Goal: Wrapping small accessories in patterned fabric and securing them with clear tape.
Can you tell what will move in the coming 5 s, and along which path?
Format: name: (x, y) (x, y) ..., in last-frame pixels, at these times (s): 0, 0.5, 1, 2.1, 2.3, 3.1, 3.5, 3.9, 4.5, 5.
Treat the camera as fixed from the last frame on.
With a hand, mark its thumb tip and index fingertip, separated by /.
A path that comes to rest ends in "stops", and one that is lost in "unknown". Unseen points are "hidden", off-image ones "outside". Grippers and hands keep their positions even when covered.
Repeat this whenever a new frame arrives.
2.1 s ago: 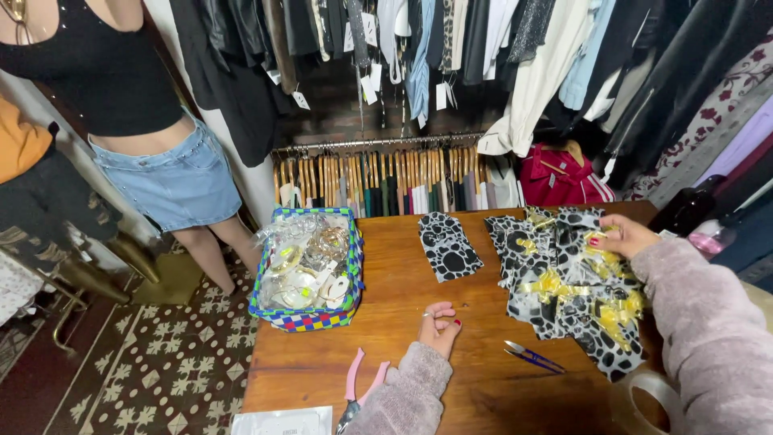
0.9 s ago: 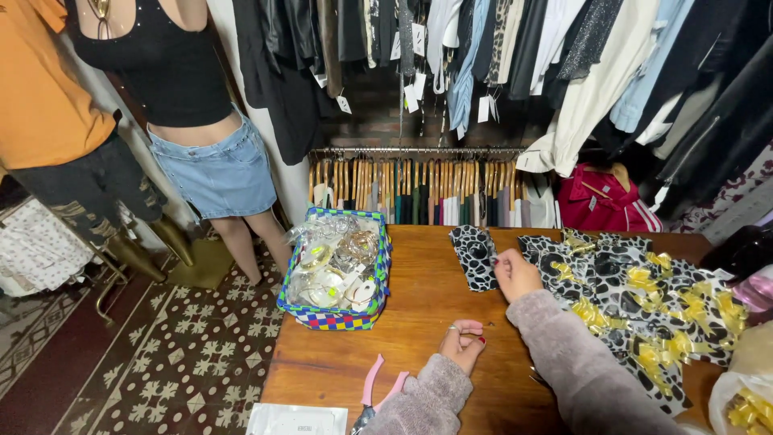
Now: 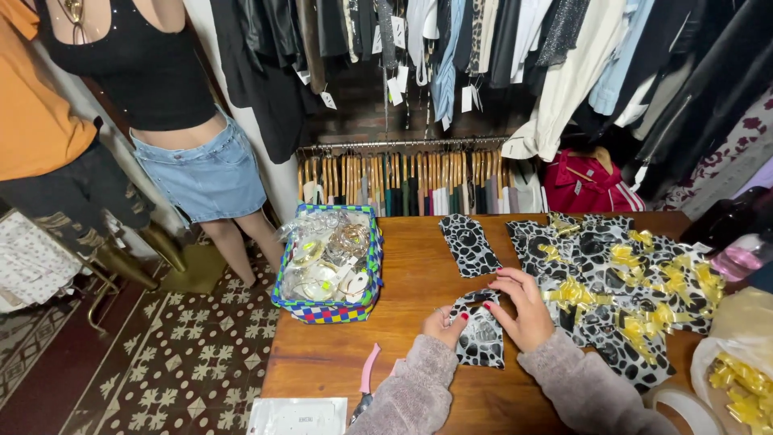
black-and-white patterned gift bag: (479, 331) (479, 344) (479, 351) (487, 323) (487, 319) (492, 324) (481, 319) (480, 316) stops
earrings on a white card: hidden hidden hidden hidden hidden hidden hidden hidden (430, 248) (479, 278)
left hand: (467, 315)/(468, 306) (465, 298)/(468, 304) (463, 310)/(462, 307) (490, 354)/(470, 289) (498, 353)/(458, 285) (523, 369)/(469, 290) (495, 342)/(460, 288) (495, 343)/(467, 312) (491, 334)/(457, 284) (491, 333)/(454, 284)
right hand: (488, 303)/(489, 283) (478, 309)/(477, 312) (479, 347)/(471, 328) (489, 329)/(475, 324) (497, 326)/(479, 318) (492, 334)/(480, 325) (432, 262)/(432, 267) (341, 260)/(345, 258) (440, 238)/(433, 235) (496, 272)/(496, 269)

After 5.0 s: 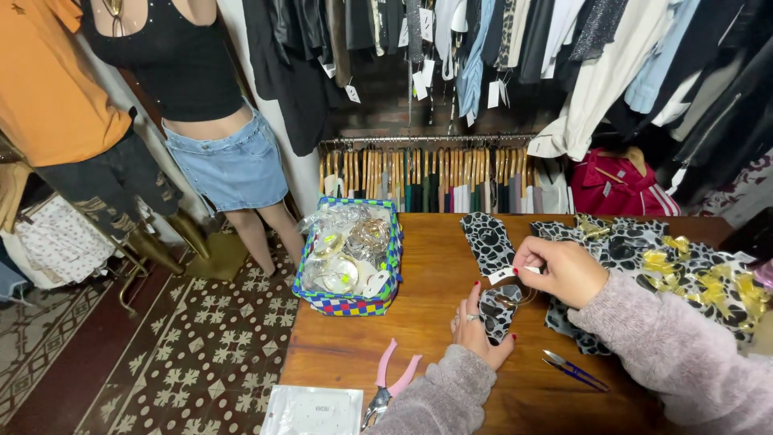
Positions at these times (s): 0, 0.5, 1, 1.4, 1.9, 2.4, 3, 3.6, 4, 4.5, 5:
black-and-white patterned gift bag: (499, 313) (498, 313) (504, 316) (507, 315) (514, 332) (514, 339) (510, 343) (507, 339) (523, 328) (512, 325) (510, 329)
earrings on a white card: (502, 278) (495, 284) (502, 294) (506, 290) (511, 300) (515, 298) (509, 313) (511, 309) hidden hidden hidden
left hand: (512, 335)/(476, 283) (511, 331)/(477, 282) (512, 335)/(481, 284) (510, 334)/(485, 286) (495, 317)/(504, 298) (492, 316)/(504, 314) (492, 312)/(499, 312) (485, 308)/(492, 309) (499, 317)/(485, 293) (512, 331)/(511, 317) (514, 342)/(509, 326)
right hand: (521, 272)/(520, 270) (510, 281)/(507, 276) (518, 287)/(509, 284) (522, 275)/(515, 280) (517, 281)/(508, 288) (526, 279)/(516, 289) (506, 304)/(501, 305) (533, 320)/(534, 321) (528, 311)/(537, 311) (531, 317)/(517, 297) (539, 316)/(536, 285)

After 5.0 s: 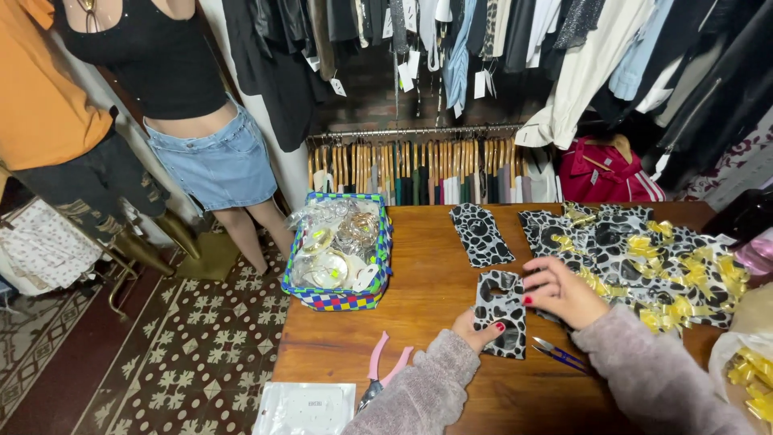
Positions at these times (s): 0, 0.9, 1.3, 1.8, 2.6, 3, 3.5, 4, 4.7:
black-and-white patterned gift bag: (500, 314) (473, 314) (474, 306) (471, 294) stops
roll of clear tape: hidden (695, 421) (686, 420) (537, 363) (521, 383) (520, 384) (522, 386) (519, 384) (518, 395)
blue thread snips: (559, 354) (559, 354) (559, 354) (559, 354) (559, 354) (559, 354) (561, 353) (567, 386) (550, 413)
left hand: (504, 327)/(500, 312) (458, 308)/(447, 280) (441, 299)/(442, 268) (512, 332)/(514, 317) (514, 342)/(518, 346) (516, 340)/(518, 343) (512, 337)/(527, 318) (520, 345)/(530, 338) (527, 349)/(536, 345)
right hand: (528, 300)/(525, 271) (575, 378)/(573, 355) outside (540, 393)/(534, 364) (518, 397)/(511, 378) (523, 411)/(513, 386) (566, 366)/(569, 358) (532, 391)/(563, 398) (516, 420)/(526, 409)

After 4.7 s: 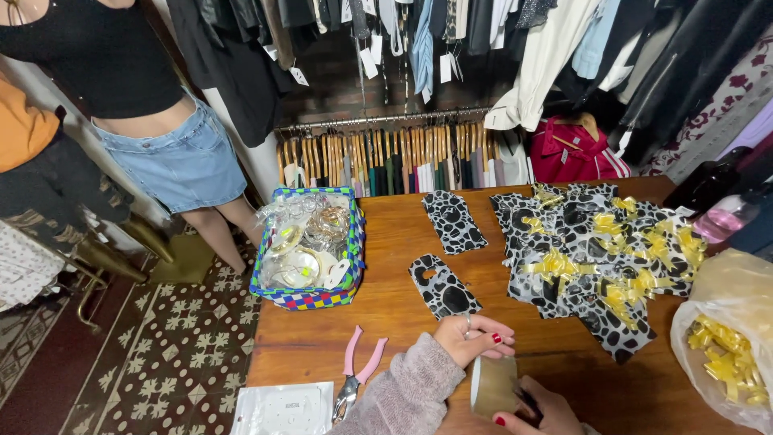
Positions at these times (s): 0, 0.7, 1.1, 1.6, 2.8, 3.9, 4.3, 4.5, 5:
roll of clear tape: (495, 385) (501, 396) (503, 395) (502, 393) (499, 394) (497, 391) (503, 383) (503, 350) (501, 338)
blue thread snips: (527, 400) (547, 366) (537, 350) (533, 343) (524, 341) (546, 330) (553, 311) (559, 307) (570, 299)
left hand: (501, 339)/(510, 334) (507, 354)/(521, 346) (508, 361)/(521, 346) (506, 356)/(517, 339) (505, 356)/(516, 332) (507, 360)/(495, 291) (513, 348)/(478, 297) (516, 367)/(476, 282) (524, 370)/(519, 331)
right hand: (495, 409)/(504, 396) (553, 376)/(555, 378) (547, 351)/(558, 372) (543, 344)/(559, 359) (525, 343)/(543, 357) (517, 351)/(543, 350) (528, 342)/(549, 334) (531, 329)/(554, 325) (540, 323)/(565, 317)

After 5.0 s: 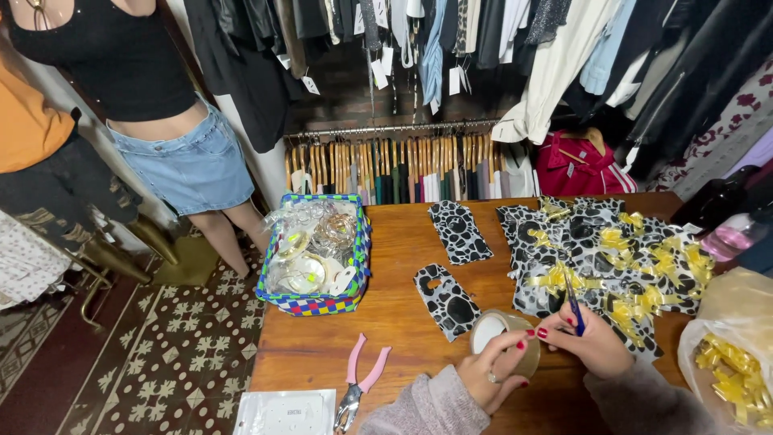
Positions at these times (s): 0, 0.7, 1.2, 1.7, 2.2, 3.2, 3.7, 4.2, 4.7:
roll of clear tape: (505, 343) (520, 338) (565, 362) (583, 368) (611, 377) stops
blue thread snips: (574, 307) (571, 333) (587, 364) (605, 350) (564, 313) (527, 362) (530, 346) (544, 323) (539, 320)
left hand: (527, 376)/(523, 336) (529, 373)/(520, 341) (508, 340)/(496, 298) (462, 310)/(509, 308) (464, 312)/(511, 311) (495, 327)/(504, 326) (497, 335)/(501, 327) (492, 326)/(501, 329) (512, 353)/(511, 331)
right hand: (544, 331)/(569, 325) (560, 333)/(531, 325) (573, 392)/(585, 354) (560, 347)/(586, 364) (524, 320)/(553, 330) (509, 343)/(510, 340) (510, 344)/(522, 353) (512, 341)/(514, 320) (516, 340)/(526, 330)

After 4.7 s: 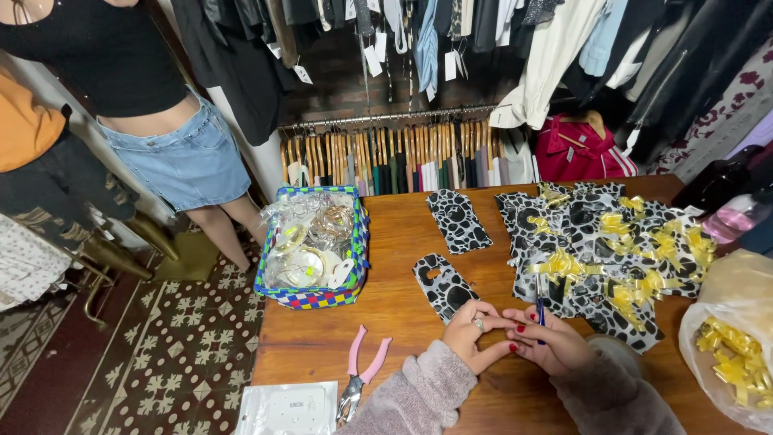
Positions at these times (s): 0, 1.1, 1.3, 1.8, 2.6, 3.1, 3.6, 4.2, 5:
blue thread snips: (540, 311) (489, 359) stops
yellow ribbon bow: hidden hidden hidden (702, 329) (499, 320) (505, 332) (506, 330) (489, 305) (444, 278)
left hand: (512, 344)/(512, 322) (484, 327)/(491, 317) (486, 329)/(493, 320) (485, 328)/(492, 321) (501, 332)/(487, 298) (506, 336)/(494, 299) (507, 333)/(505, 320) (488, 316)/(488, 299) (432, 285)/(417, 271)
right hand: (517, 330)/(527, 320) (703, 363)/(690, 355) (696, 342)/(687, 334) (707, 338)/(709, 352) (515, 338)/(516, 324) (519, 329)/(511, 322) (518, 327)/(511, 320) (495, 303)/(489, 292) (450, 280)/(452, 273)

